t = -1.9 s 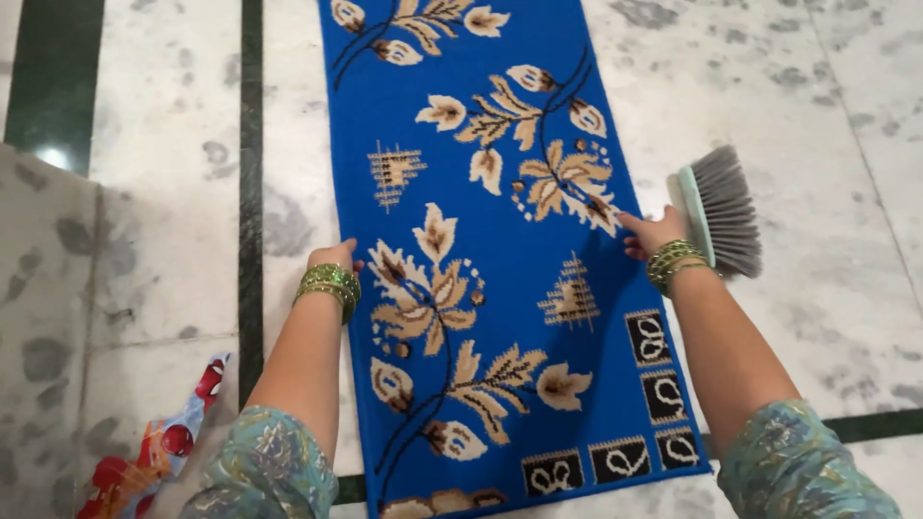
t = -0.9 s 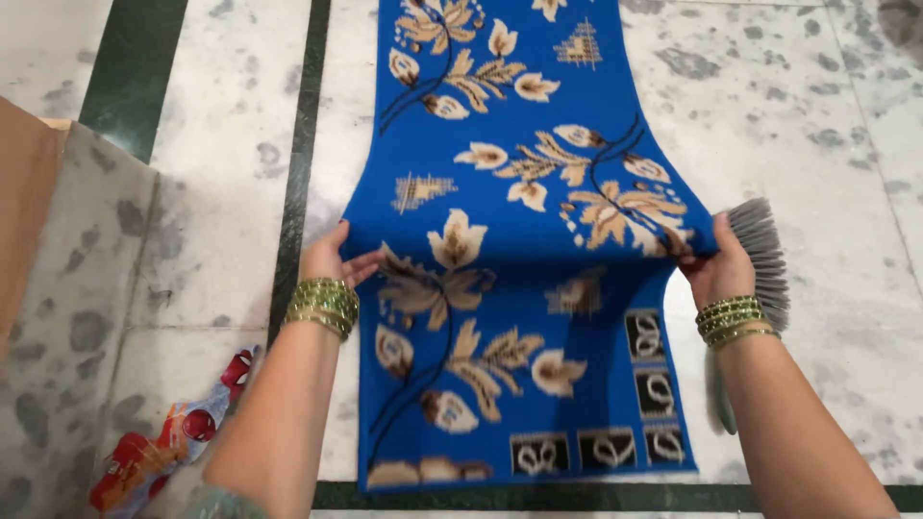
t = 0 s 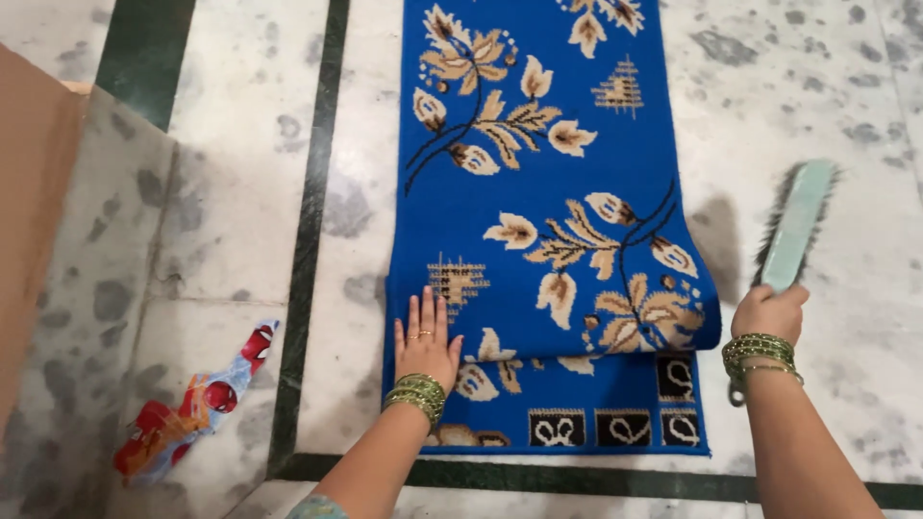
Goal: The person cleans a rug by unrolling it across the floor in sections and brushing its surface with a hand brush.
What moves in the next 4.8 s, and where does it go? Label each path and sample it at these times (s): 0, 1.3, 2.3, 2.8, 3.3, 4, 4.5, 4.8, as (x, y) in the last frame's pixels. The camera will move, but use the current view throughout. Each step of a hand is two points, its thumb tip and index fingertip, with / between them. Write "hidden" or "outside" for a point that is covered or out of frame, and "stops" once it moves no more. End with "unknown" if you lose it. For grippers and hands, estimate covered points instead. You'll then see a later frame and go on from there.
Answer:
mint hand brush with gray bristles: (787, 252) (559, 228) (639, 243) (647, 225) (631, 183) (666, 198) (572, 172) (526, 265)
left hand: (458, 336)/(440, 295) (501, 361)/(498, 319) (500, 355)/(444, 285) stops
right hand: (762, 285)/(786, 292) (567, 265)/(574, 246) (627, 268)/(647, 237) (638, 250)/(657, 217) (632, 214)/(653, 184) (644, 225)/(658, 199) (580, 198)/(596, 169) (545, 299)/(557, 262)

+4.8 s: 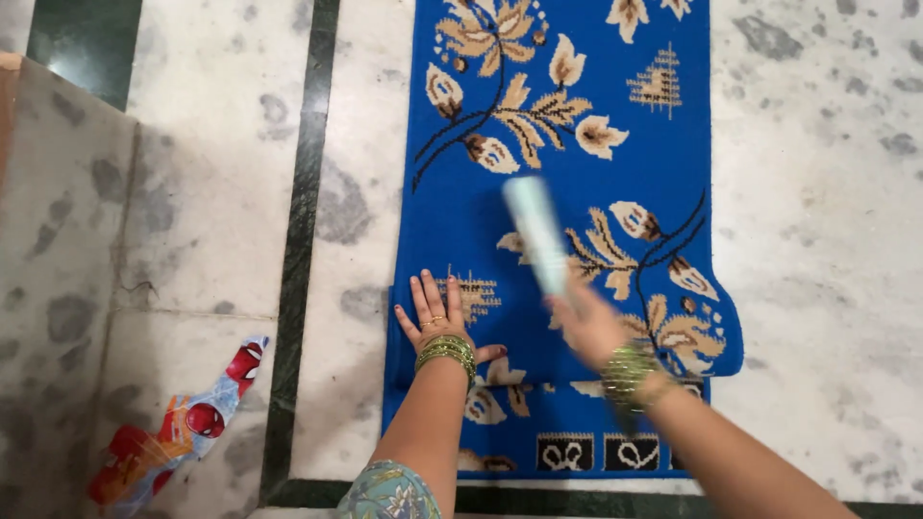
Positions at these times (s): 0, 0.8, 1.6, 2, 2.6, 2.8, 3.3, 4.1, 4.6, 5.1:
mint hand brush with gray bristles: (545, 257) (517, 207) (474, 274) (539, 230) (626, 241) (621, 239) (618, 234) (619, 233) (624, 230) (505, 212)
left hand: (507, 355)/(447, 274) (503, 354)/(444, 272) (504, 344)/(419, 270) (502, 343)/(416, 269) (508, 256)/(522, 232) (563, 271)/(557, 232) (391, 199)/(394, 199) (419, 208)/(420, 204) (230, 147)/(230, 142) (142, 196)/(122, 186)
right hand: (561, 294)/(577, 253) (533, 238)/(546, 201) (508, 300)/(512, 251) (547, 257)/(554, 212) (624, 257)/(617, 280) (617, 257)/(605, 277) (616, 253)/(598, 272) (618, 251)/(601, 273) (617, 248)/(604, 268) (508, 265)/(504, 276)

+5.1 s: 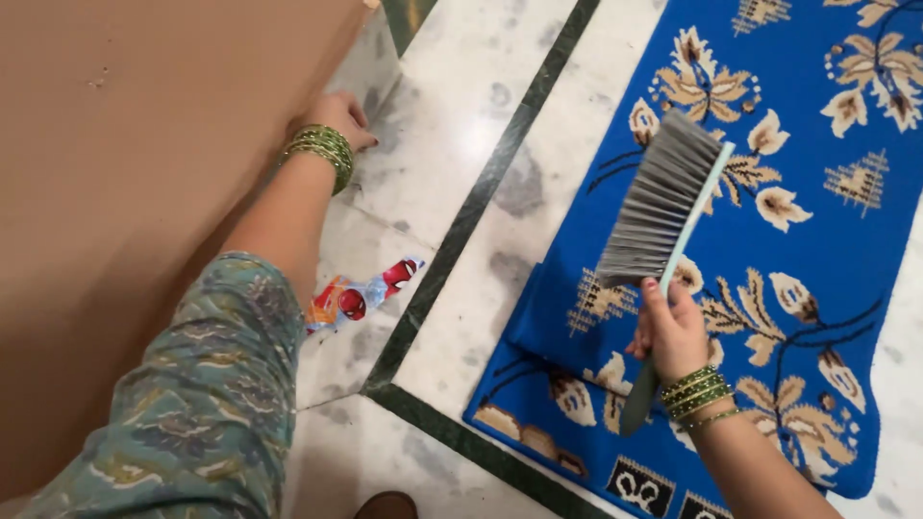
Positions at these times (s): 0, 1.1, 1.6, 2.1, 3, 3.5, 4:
mint hand brush with gray bristles: (663, 234) (663, 242) (829, 270) (609, 290) (607, 290) (709, 291) (812, 348)
left hand: (371, 140)/(361, 129) (363, 82)/(354, 82) (464, 181)/(491, 127) (549, 331)/(532, 218) (509, 309)/(555, 250) (558, 323)/(557, 247) (556, 331)/(550, 236)
right hand: (652, 282)/(641, 293) (655, 286)/(637, 292) (808, 299)/(860, 283) (614, 347)/(632, 316) (642, 355)/(653, 318) (721, 361)/(714, 359) (791, 422)/(794, 379)

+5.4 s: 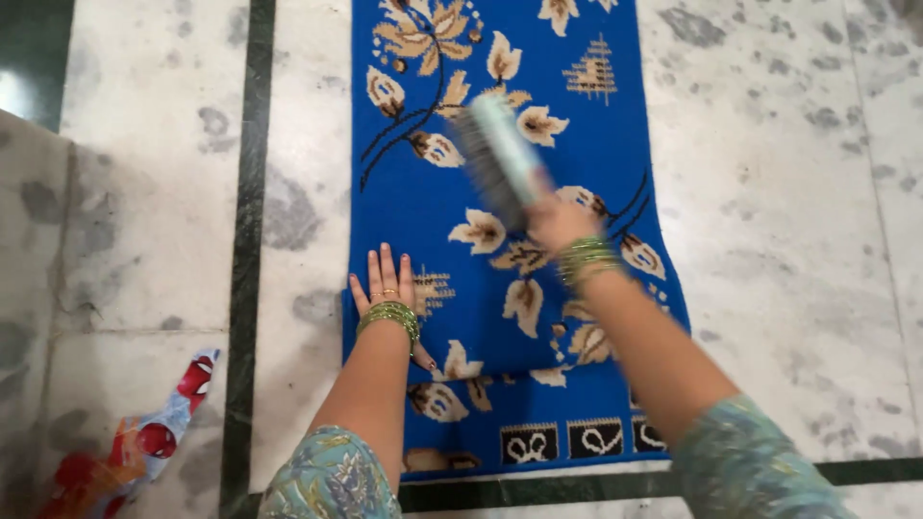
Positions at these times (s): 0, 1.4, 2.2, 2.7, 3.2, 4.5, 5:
mint hand brush with gray bristles: (509, 176) (606, 180) (404, 226) (433, 264) (547, 222) (447, 230) (494, 244)
left hand: (429, 374)/(400, 256) (402, 328)/(408, 260) (397, 344)/(406, 286) (414, 375)/(402, 276) (431, 402)/(398, 293) (448, 318)/(382, 261) (419, 290)/(383, 246)
right hand: (535, 216)/(529, 170) (600, 212)/(612, 174) (436, 264)/(425, 229) (457, 313)/(457, 267) (545, 259)/(557, 218) (463, 275)/(465, 226) (510, 307)/(506, 255)

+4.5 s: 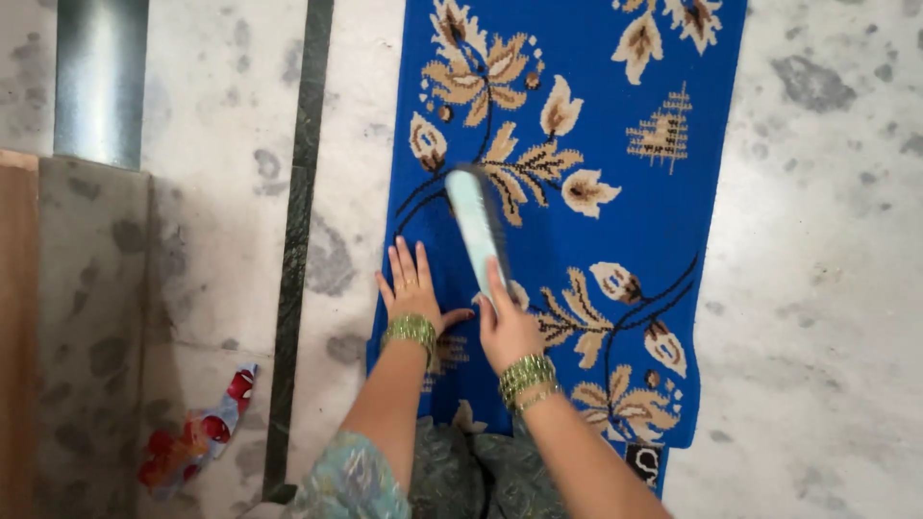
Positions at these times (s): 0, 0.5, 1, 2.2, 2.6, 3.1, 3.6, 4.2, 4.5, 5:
mint hand brush with gray bristles: (482, 245) (533, 260) (648, 214) (586, 166) (618, 58) (508, 127) (378, 177) (474, 140) (503, 157) (435, 155)
left hand: (472, 315)/(414, 244) (447, 286)/(414, 235) (463, 263)/(383, 202) (471, 279)/(382, 236) (471, 277)/(383, 238) (475, 283)/(389, 242) (473, 287)/(386, 249) stops
right hand: (490, 297)/(501, 248) (534, 334)/(543, 278) (633, 251)/(660, 225) (567, 220)/(590, 193) (631, 105)/(646, 65) (552, 171)/(548, 172) (419, 220)/(407, 191) (487, 194)/(491, 175) (528, 204)/(529, 204) (447, 204)/(452, 171)

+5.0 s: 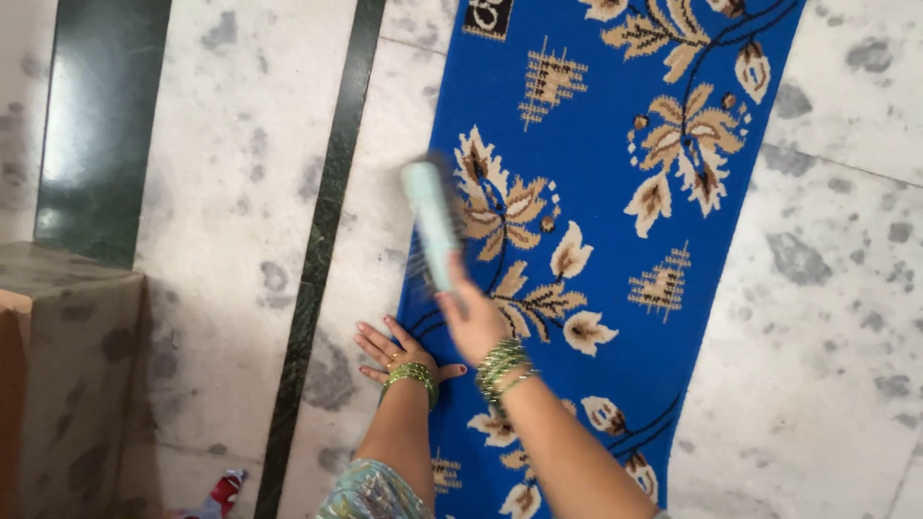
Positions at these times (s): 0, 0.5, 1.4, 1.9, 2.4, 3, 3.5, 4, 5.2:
mint hand brush with gray bristles: (438, 242) (579, 230) (495, 194) (366, 235) (492, 236) (601, 329) (682, 367) (619, 336) (412, 408)
left hand: (465, 369)/(377, 317) (466, 371)/(381, 320) (464, 362)/(381, 313) (472, 363)/(389, 310) (478, 356)/(392, 304) (417, 398)/(400, 372) (409, 424)/(411, 398) (415, 426)/(414, 388) (410, 429)/(377, 388)
right hand: (446, 297)/(454, 259) (547, 285)/(558, 259) (515, 256)/(527, 223) (412, 297)/(408, 255) (483, 298)/(504, 265) (563, 366)/(601, 342) (634, 378)/(670, 357) (583, 378)/(614, 353) (437, 454)/(447, 418)

